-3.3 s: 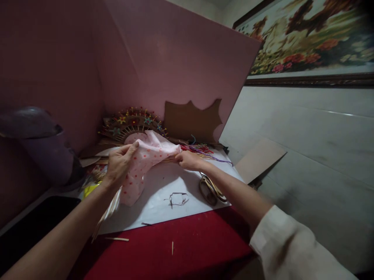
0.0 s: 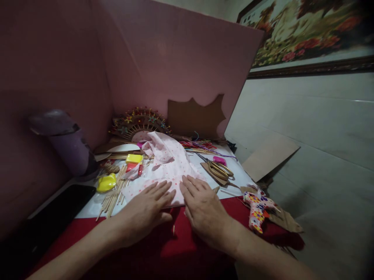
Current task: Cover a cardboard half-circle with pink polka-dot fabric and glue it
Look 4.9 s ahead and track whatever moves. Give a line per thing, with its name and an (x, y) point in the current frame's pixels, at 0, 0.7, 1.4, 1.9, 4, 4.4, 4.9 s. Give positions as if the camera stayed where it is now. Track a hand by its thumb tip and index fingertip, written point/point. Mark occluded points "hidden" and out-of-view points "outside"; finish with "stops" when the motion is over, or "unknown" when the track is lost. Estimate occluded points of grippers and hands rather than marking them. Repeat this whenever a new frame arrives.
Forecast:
pink polka-dot fabric: (167, 171) (175, 173) (171, 173) (169, 172) (178, 162) stops
creased cardboard half-circle: hidden hidden hidden hidden hidden (166, 145) (187, 190)
left hand: (168, 214)/(175, 192) (160, 230)/(167, 196) (168, 225)/(170, 192) (171, 222)/(168, 195) (132, 130)/(131, 130) (165, 137)/(165, 134) (189, 178)/(193, 177)
right hand: (185, 204)/(180, 185) (196, 219)/(203, 196) (196, 205)/(205, 189) (186, 208)/(192, 184) (173, 218)/(171, 189) (174, 215)/(175, 188) (219, 200)/(213, 205)

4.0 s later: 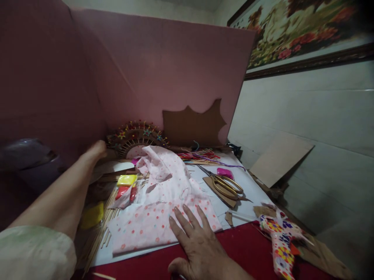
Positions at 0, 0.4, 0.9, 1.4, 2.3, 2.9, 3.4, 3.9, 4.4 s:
creased cardboard half-circle: hidden (160, 164) (187, 219) (191, 218) (195, 217) stops
left hand: (123, 149)/(123, 148) (157, 155)/(159, 151) (190, 203)/(194, 200) (184, 224)/(188, 216) (189, 230)/(190, 220) (191, 227)/(189, 220) (190, 226)/(188, 221) (192, 229)/(190, 221) (188, 228)/(188, 221)
right hand: (170, 267)/(169, 220) (171, 263)/(172, 219) (229, 236)/(222, 242) (225, 238)/(218, 240) (223, 236)/(215, 238) (223, 237)/(216, 239) (223, 237)/(216, 238) (224, 239)/(217, 240) (227, 238)/(218, 240)

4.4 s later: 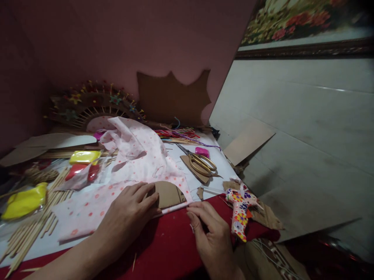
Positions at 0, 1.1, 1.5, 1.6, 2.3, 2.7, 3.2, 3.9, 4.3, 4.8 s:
creased cardboard half-circle: (165, 195) (156, 197) (156, 197) (156, 198) (158, 197) (158, 196) (156, 198) (158, 197) (147, 180) (120, 195)
left hand: (157, 207)/(158, 199) (139, 211)/(145, 197) (142, 209)/(143, 205) (142, 211)/(143, 205) (142, 205)/(143, 208) (142, 205)/(144, 206) unknown
right hand: (195, 214)/(186, 216) (153, 233)/(159, 200) (172, 215)/(167, 198) (171, 216)/(166, 199) (184, 207)/(176, 193) (181, 207)/(172, 201) (181, 209)/(174, 201) (179, 209)/(172, 199) (177, 199)/(165, 198) (137, 228)/(141, 225)

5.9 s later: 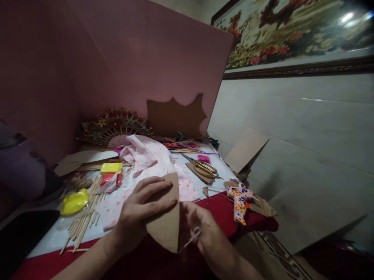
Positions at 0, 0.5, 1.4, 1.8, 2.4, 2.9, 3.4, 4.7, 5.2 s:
creased cardboard half-circle: (165, 214) (163, 221) (158, 210) (158, 214) (158, 220) (159, 221) (164, 213) (160, 209) (172, 187)
left hand: (166, 206)/(174, 199) (163, 193)/(170, 190) (160, 184)/(158, 188) (160, 186)/(159, 190) (160, 188)/(160, 191) (161, 192)/(164, 192) (167, 195)/(167, 197) (165, 207)/(168, 197) (161, 194)/(158, 194)
right hand: (187, 208)/(169, 214) (169, 233)/(168, 233) (187, 241)/(188, 247) (187, 229)/(188, 232) (178, 222)/(182, 234) (168, 229)/(176, 241) (172, 220)/(177, 229) (182, 193)/(185, 191) (189, 186)/(189, 183)

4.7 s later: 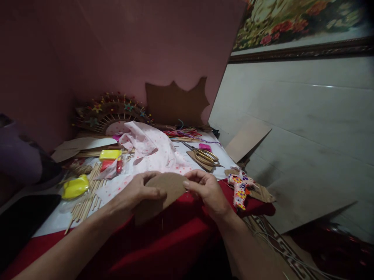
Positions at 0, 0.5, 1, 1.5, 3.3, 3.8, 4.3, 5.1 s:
gold-handled scissors: (202, 153) (202, 153) (202, 153) (202, 153) (186, 213) (184, 216) (183, 219) (180, 220)
creased cardboard half-circle: (161, 194) (172, 173) (171, 180) (160, 198) (144, 166) (145, 168) (144, 169) (144, 171)
left hand: (165, 192)/(169, 183) (161, 180)/(158, 180) (158, 181)/(158, 179) (170, 185)/(170, 183) (145, 159)/(143, 148) (147, 161)/(144, 151) (146, 161)/(141, 151) (148, 162)/(144, 153)
right hand: (183, 179)/(185, 178) (190, 173)/(189, 170) (187, 175)/(185, 175) (183, 173)/(175, 169) (181, 212)/(175, 211) (183, 220)/(173, 215) (180, 223)/(173, 222) (175, 256)/(174, 226)

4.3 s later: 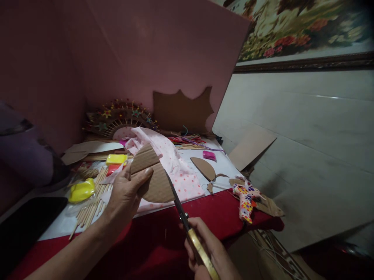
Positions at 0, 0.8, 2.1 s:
creased cardboard half-circle: (151, 176) (152, 178) (156, 193)
left hand: (154, 169)/(149, 158) (156, 169)/(152, 160) (164, 176)/(159, 173)
right hand: (186, 234)/(177, 233) (183, 271)/(179, 238) (197, 267)/(174, 241)

